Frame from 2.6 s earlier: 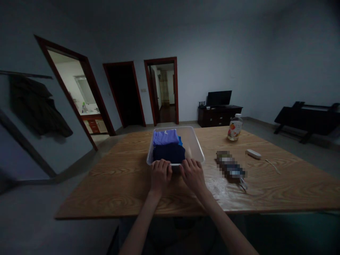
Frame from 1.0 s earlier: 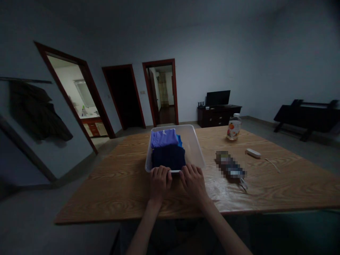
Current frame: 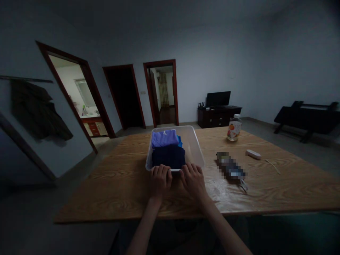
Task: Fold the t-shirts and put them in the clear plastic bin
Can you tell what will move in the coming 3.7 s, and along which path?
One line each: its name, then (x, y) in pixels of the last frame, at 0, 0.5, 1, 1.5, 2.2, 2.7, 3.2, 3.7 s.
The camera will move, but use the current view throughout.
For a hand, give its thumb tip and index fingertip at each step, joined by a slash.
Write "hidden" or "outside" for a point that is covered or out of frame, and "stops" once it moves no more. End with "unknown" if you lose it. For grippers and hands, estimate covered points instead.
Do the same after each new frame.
stack of folded purple and blue t-shirts: (165, 139) (165, 139) (165, 139) (165, 138) (163, 141) (161, 141) (158, 144) (160, 145)
left hand: (169, 171)/(171, 171) (169, 171)/(171, 172) (169, 170)/(171, 170) (169, 174)/(171, 174) (169, 167)/(170, 167) (169, 170)/(172, 169) (169, 166)/(171, 166) (168, 162)/(171, 162)
right hand: (182, 170)/(182, 172) (182, 171)/(182, 173) (182, 169)/(182, 171) (182, 173)/(182, 175) (182, 166)/(182, 168) (185, 167)/(183, 169) (184, 163)/(182, 165) (183, 160)/(181, 161)

